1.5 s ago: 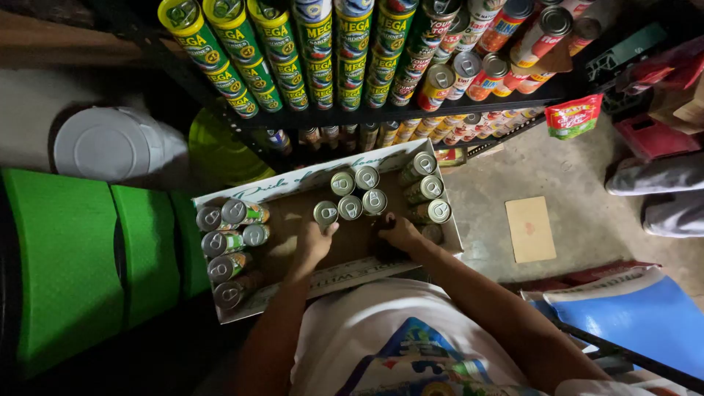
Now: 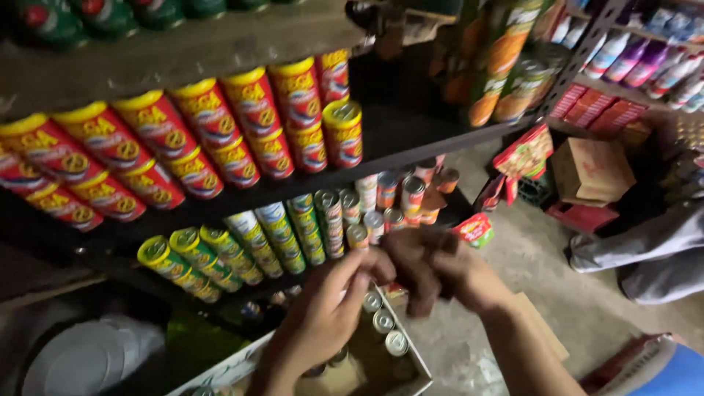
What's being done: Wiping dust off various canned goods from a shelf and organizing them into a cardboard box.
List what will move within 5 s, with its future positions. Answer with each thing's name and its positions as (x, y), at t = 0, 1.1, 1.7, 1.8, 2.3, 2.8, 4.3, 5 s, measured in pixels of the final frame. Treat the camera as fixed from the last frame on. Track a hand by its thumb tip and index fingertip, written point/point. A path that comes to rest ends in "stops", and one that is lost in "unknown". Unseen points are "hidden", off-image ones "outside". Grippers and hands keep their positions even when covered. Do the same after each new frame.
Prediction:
brown wiping cloth: (416, 264) (447, 260) (346, 336) (311, 380) outside outside (387, 352) (443, 273)
green Fresca tuna can: hidden (400, 63) (318, 395) outside (269, 387) hidden (318, 366) (374, 272)
left hand: (364, 280)/(384, 275) (409, 71)/(389, 49) (293, 383)/(321, 370) (277, 383)/(299, 379) (263, 375)/(284, 357) (280, 393)/(304, 371) (346, 374)/(320, 355) (377, 293)/(366, 269)
right hand: (431, 264)/(404, 245) (457, 250)/(441, 239) (358, 343)/(355, 329) outside/(298, 359) outside outside (372, 338)/(380, 324) (437, 247)/(439, 253)

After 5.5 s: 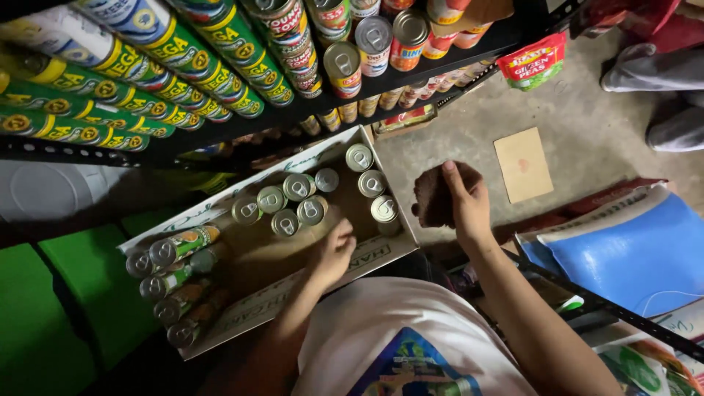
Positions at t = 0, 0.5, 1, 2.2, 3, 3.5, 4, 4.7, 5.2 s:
brown wiping cloth: (438, 195) (421, 211) (428, 205) (455, 168) (455, 152) (121, 263) (21, 288) (26, 271) (42, 276)
green Fresca tuna can: hidden hidden hidden outside (473, 57) hidden hidden hidden (167, 152)
left hand: (354, 237)/(347, 220) (358, 202)/(337, 190) (341, 254)/(341, 246) outside (483, 115)/outside (150, 205)/(202, 177) (113, 189)/(151, 162) (129, 149)/(159, 128) (164, 156)/(190, 139)
right hand: (444, 161)/(439, 168) (420, 184)/(424, 189) (425, 179)/(418, 189) (490, 158)/(471, 141) (490, 140)/(479, 94) (178, 329)/(74, 293) (116, 343)/outside (86, 321)/(17, 258) (146, 331)/(22, 296)

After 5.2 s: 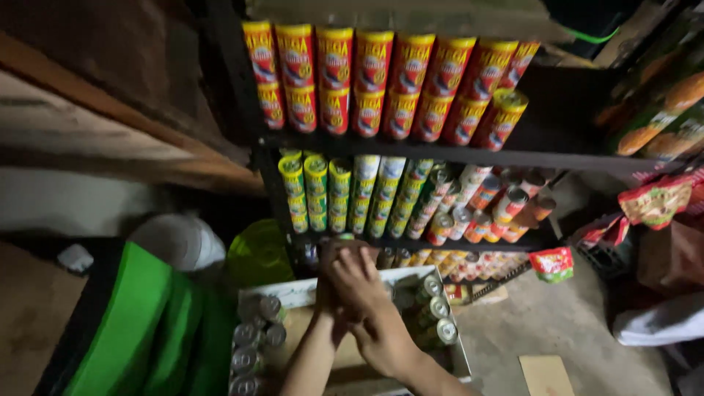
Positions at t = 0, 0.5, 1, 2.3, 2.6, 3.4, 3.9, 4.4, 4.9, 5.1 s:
brown wiping cloth: (341, 260) (354, 265) (391, 285) (388, 315) (422, 280) (459, 289) (515, 292) (508, 296) (500, 305) (501, 312)
green Fresca tuna can: (344, 240) (352, 249) (360, 259) (360, 267) (371, 276) (387, 284) (416, 276) (413, 277) (412, 287) (414, 287)
left hand: (344, 241)/(358, 237) (346, 236)/(348, 240) (345, 247)/(365, 256) (355, 260)/(347, 251) (390, 290)/(376, 255) (406, 303)/(391, 269) (417, 293)/(419, 269) (411, 293)/(413, 268) (409, 305)/(407, 278) (420, 312)/(404, 288)
right hand: (360, 315)/(338, 263) (360, 316)/(343, 265) (386, 289)/(397, 270) (380, 322)/(381, 304) (412, 297)/(415, 276) (460, 284)/(459, 269) (510, 277)/(518, 272) (502, 281)/(510, 279) (495, 290)/(502, 287) (494, 297)/(500, 293)

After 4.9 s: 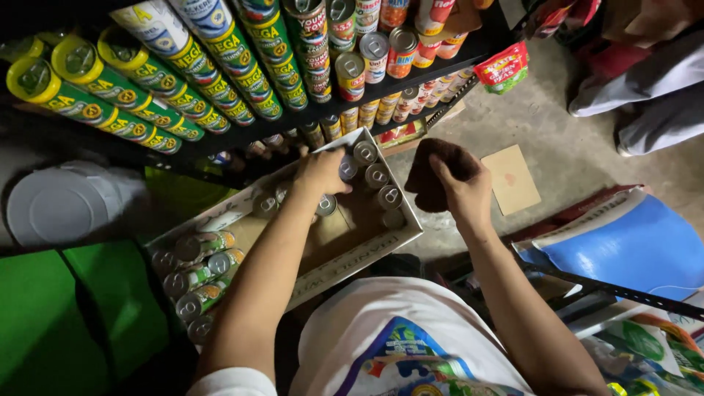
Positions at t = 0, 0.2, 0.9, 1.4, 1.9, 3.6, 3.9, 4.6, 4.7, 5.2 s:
brown wiping cloth: (436, 175) (437, 182) (436, 187) (435, 187) (435, 189) (427, 191) (430, 190) (422, 189) (424, 189) (426, 194)
green Fresca tuna can: (347, 168) (348, 168) (350, 177) (358, 176) (355, 177) (369, 209) (356, 223) (329, 253) (327, 252) (352, 242)
left hand: (348, 189)/(339, 159) (359, 196)/(340, 171) (354, 204)/(335, 175) (367, 204)/(339, 178) (369, 202)/(338, 173) (353, 214)/(352, 199) (349, 200)/(358, 196) (339, 269)/(327, 241) (338, 257)/(327, 248) (360, 249)/(342, 246)
right hand: (427, 159)/(436, 151) (428, 167)/(436, 159) (430, 174)/(437, 168) (431, 176)/(437, 170) (429, 177)/(435, 169) (420, 179)/(426, 170) (420, 176)/(426, 166) (417, 174)/(420, 166) (420, 174)/(423, 165) (414, 169)/(423, 169)

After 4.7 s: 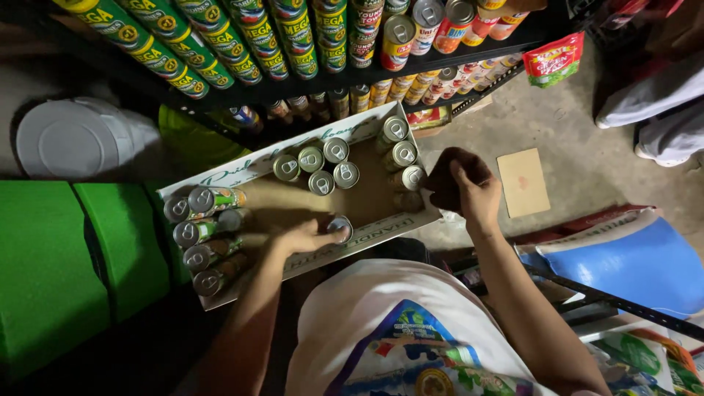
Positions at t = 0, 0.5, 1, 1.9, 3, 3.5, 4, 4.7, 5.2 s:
brown wiping cloth: (449, 179) (449, 186) (478, 155) outside outside outside outside (289, 162) (222, 170)
green Fresca tuna can: (339, 229) (363, 223) hidden hidden hidden hidden hidden hidden (319, 226)
left hand: (350, 235)/(338, 225) (372, 231)/(353, 226) (359, 239)/(351, 233) unknown
right hand: (448, 163)/(451, 155) (443, 158)/(449, 160) (511, 138)/(495, 127) outside outside outside outside (310, 218)/(262, 165) (252, 226)/(200, 176)

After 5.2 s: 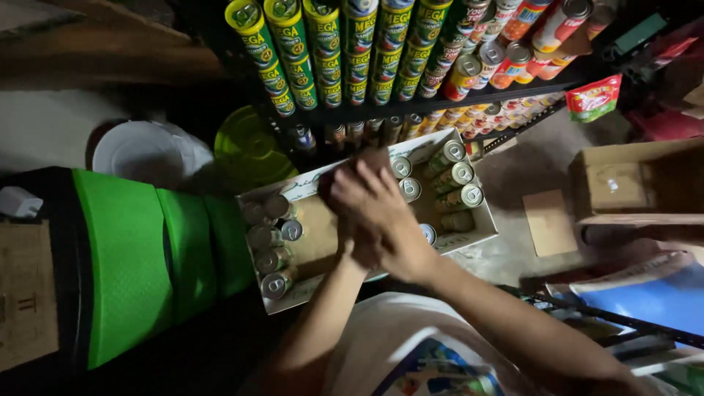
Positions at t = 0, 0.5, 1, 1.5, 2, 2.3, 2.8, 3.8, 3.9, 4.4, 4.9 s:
brown wiping cloth: (352, 179) (348, 164) (385, 147) (376, 147) (371, 178) (349, 186) (359, 170) (284, 141) (278, 143) (255, 160) (257, 163)
green Fresca tuna can: hidden hidden (382, 197) (359, 203) (332, 157) (309, 153) (315, 160) (271, 154) (267, 154) (249, 154) (230, 155)
left hand: (356, 173)/(348, 200) (335, 186)/(350, 186) (361, 198)/(374, 196) (344, 187)/(354, 193) (329, 145)/(337, 157) (311, 152)/(318, 158) (316, 154)/(323, 156) (285, 167)/(281, 148) (266, 155)/(260, 137) (269, 170)/(259, 149) (259, 159)/(243, 135)
right hand: (370, 229)/(337, 183) (372, 208)/(343, 163) (402, 183)/(387, 142) (394, 184)/(378, 136) (358, 194)/(360, 165) (351, 203)/(345, 173) (337, 174)/(347, 166) (294, 148)/(297, 133) (290, 153)/(297, 136) (270, 166)/(275, 150) (265, 178)/(270, 162)

